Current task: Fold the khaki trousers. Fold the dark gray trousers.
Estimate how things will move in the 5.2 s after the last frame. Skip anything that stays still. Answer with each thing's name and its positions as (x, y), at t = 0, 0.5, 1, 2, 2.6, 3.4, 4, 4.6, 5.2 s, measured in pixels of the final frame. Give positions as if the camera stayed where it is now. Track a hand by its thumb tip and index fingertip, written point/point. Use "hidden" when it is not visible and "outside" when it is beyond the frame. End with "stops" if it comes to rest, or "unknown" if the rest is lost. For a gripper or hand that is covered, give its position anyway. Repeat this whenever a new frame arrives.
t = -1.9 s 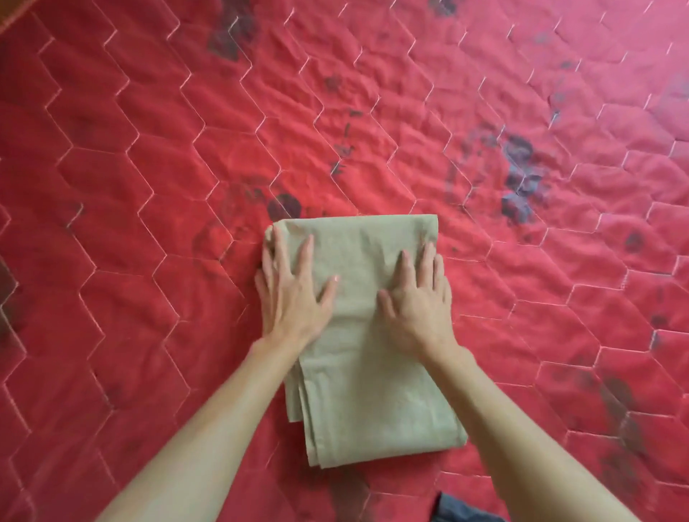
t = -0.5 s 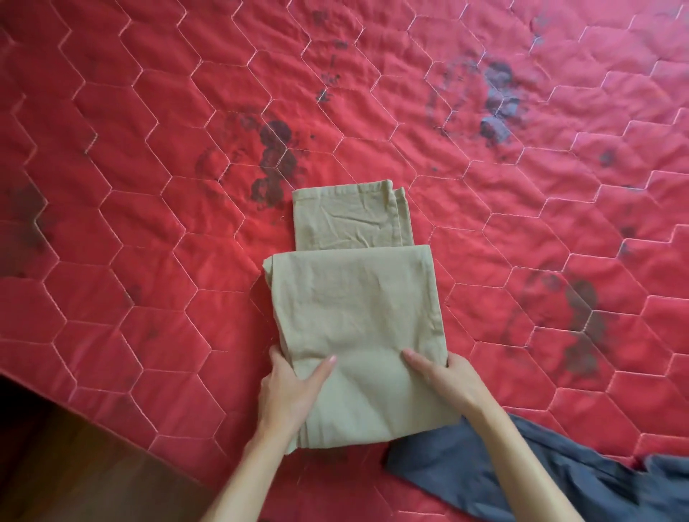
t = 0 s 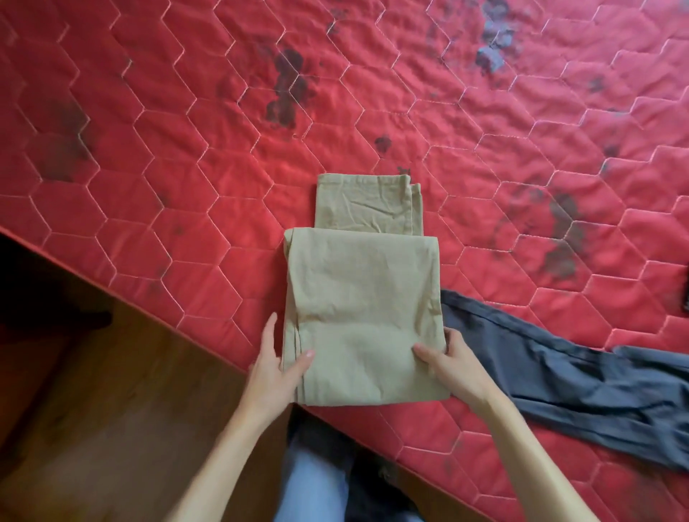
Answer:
khaki trousers: (364, 312) (364, 296) (353, 250) (346, 257) (326, 260) (304, 245) stops
dark gray trousers: (581, 387) (581, 387) (581, 387) (581, 387) (581, 387) (581, 387) (581, 387) (681, 408) outside
left hand: (315, 351)/(277, 310) (278, 292)/(295, 287) (324, 197)/(287, 158) (322, 213)/(298, 187) (301, 207)/(288, 198) (350, 233)/(353, 199) (472, 308)/(471, 274) (685, 406)/(671, 359) outside
right hand: (413, 346)/(432, 333) (447, 287)/(425, 296) (396, 198)/(412, 211) (375, 236)/(414, 221) (368, 247)/(398, 243) (394, 234)/(417, 211) (565, 343)/(591, 320) outside outside

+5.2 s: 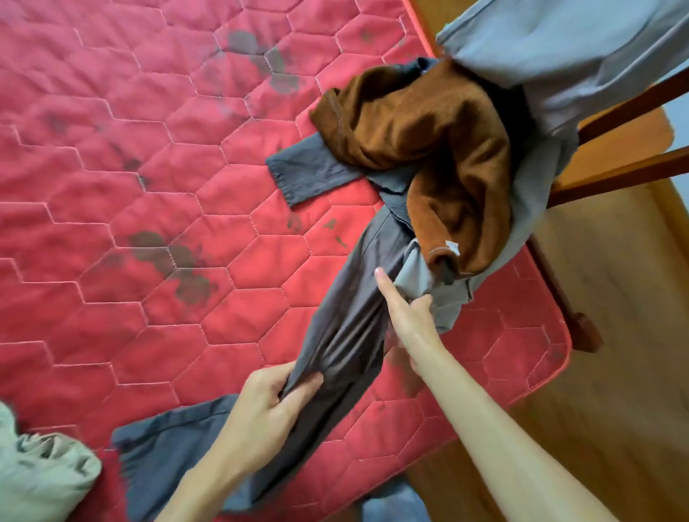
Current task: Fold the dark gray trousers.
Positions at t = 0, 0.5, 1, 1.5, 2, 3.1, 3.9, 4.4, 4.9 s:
dark gray trousers: (339, 334) (234, 385) hidden hidden hidden hidden hidden hidden hidden
light blue garment: (436, 288) (365, 254) hidden hidden hidden hidden hidden hidden hidden
left hand: (317, 377)/(293, 401) outside unknown
right hand: (376, 272)/(422, 297) (290, 290)/(283, 283) unknown

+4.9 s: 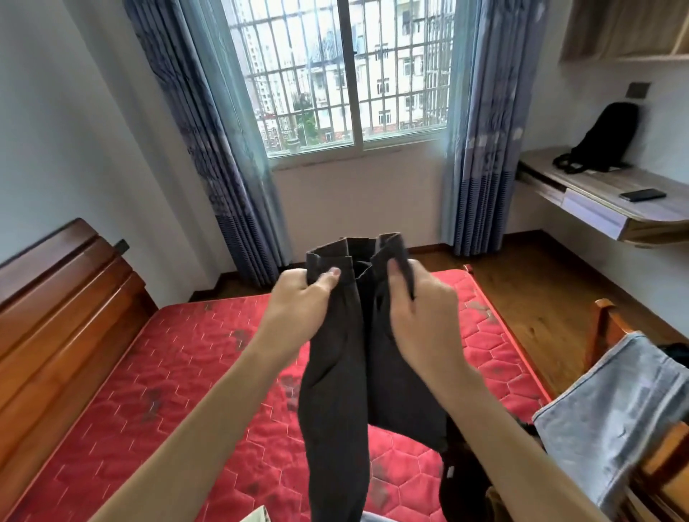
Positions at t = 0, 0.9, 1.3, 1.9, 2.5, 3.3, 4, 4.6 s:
dark gray trousers: (350, 371) (302, 284) (266, 246) (274, 193) (272, 259) outside outside outside
left hand: (339, 265)/(341, 290) (253, 153)/(263, 131) (184, 104)/(191, 93) (182, 17)/outside (221, 171)/(213, 149) outside outside outside
right hand: (396, 263)/(388, 273) (351, 185)/(356, 146) (278, 120)/(286, 119) (293, 13)/(286, 10) (315, 169)/(309, 156) outside outside outside

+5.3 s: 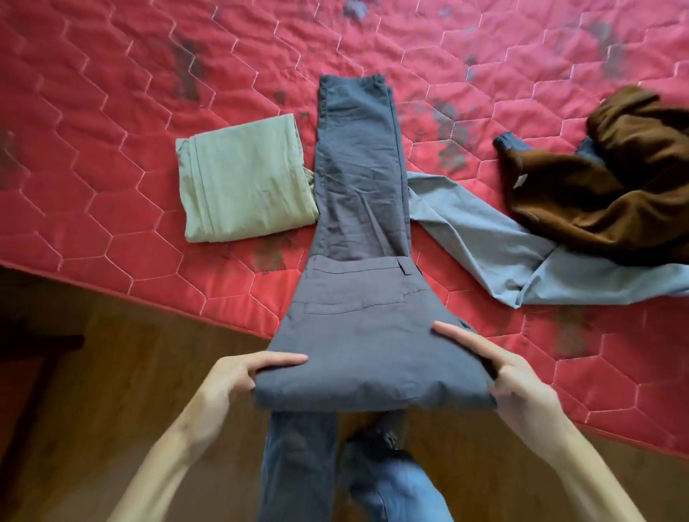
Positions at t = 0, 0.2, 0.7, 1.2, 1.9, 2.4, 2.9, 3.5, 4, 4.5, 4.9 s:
dark gray trousers: (364, 269) (361, 244) (361, 163) (363, 155) (369, 197) (369, 218) (377, 239) (370, 97) (367, 118) (250, 194) (261, 202)
left hand: (253, 387)/(304, 360) (261, 324)/(297, 287) (306, 135)/(306, 134) (335, 139)/(324, 141) (338, 180)/(324, 187) (341, 236)/(318, 254) (344, 248)/(318, 267) (317, 90)/(289, 75) (342, 131)/(332, 139) (217, 197)/(184, 193) (239, 168)/(240, 143)
right hand: (493, 395)/(437, 328) (474, 338)/(431, 274) (405, 130)/(424, 149) (388, 123)/(395, 136) (405, 170)/(410, 181) (394, 258)/(401, 242) (409, 248)/(442, 231) (405, 104)/(437, 80) (385, 127)/(395, 139) (269, 198)/(297, 182) (256, 158)/(249, 133)

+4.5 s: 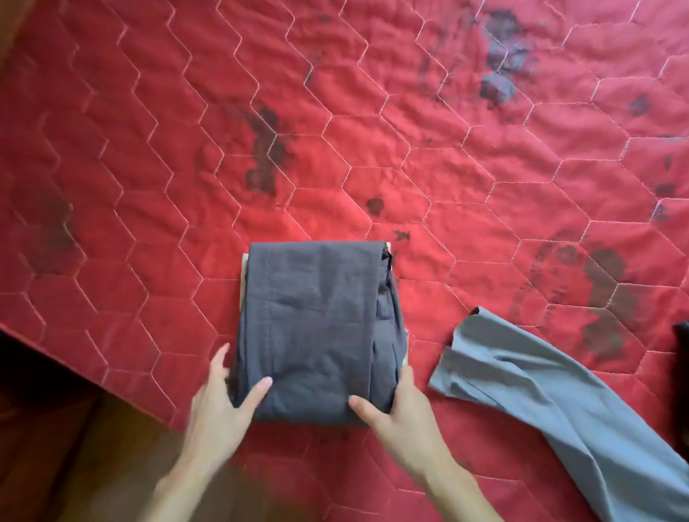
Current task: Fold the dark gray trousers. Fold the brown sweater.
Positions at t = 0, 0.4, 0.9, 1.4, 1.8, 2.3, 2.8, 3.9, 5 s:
brown sweater: (683, 371) (683, 371) (683, 371) (683, 371) (683, 371) (683, 371) outside hidden hidden
left hand: (282, 381)/(243, 344) (312, 308)/(318, 272) (295, 327)/(281, 286) (321, 363)/(299, 324) (544, 435)/(524, 386) outside outside unknown
right hand: (348, 403)/(384, 350) (338, 325)/(332, 275) (359, 339)/(376, 294) (398, 371)/(422, 329) (631, 468)/(635, 421) outside outside unknown

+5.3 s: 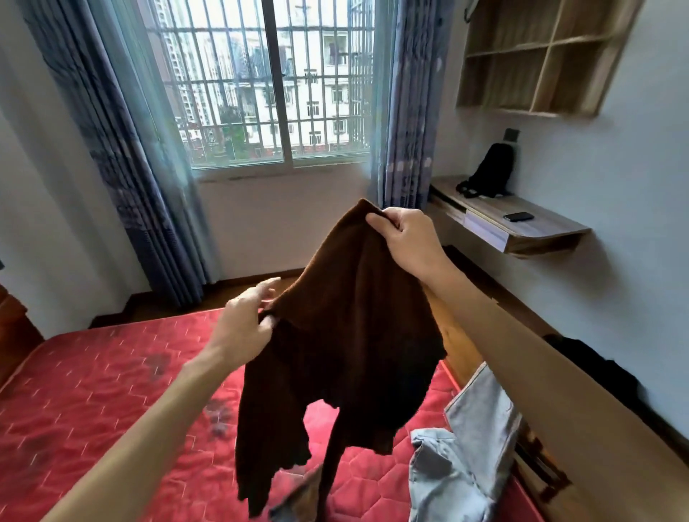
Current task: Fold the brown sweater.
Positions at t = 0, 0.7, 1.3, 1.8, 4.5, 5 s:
brown sweater: (344, 339) (337, 372) (282, 361) (315, 423) hidden outside
left hand: (272, 318)/(282, 279) (326, 250)/(311, 242) (186, 310)/(170, 282) (126, 391)/(131, 402) unknown
right hand: (367, 214)/(369, 232) (377, 414)/(382, 351) (390, 307)/(395, 308) (388, 337)/(387, 340) unknown

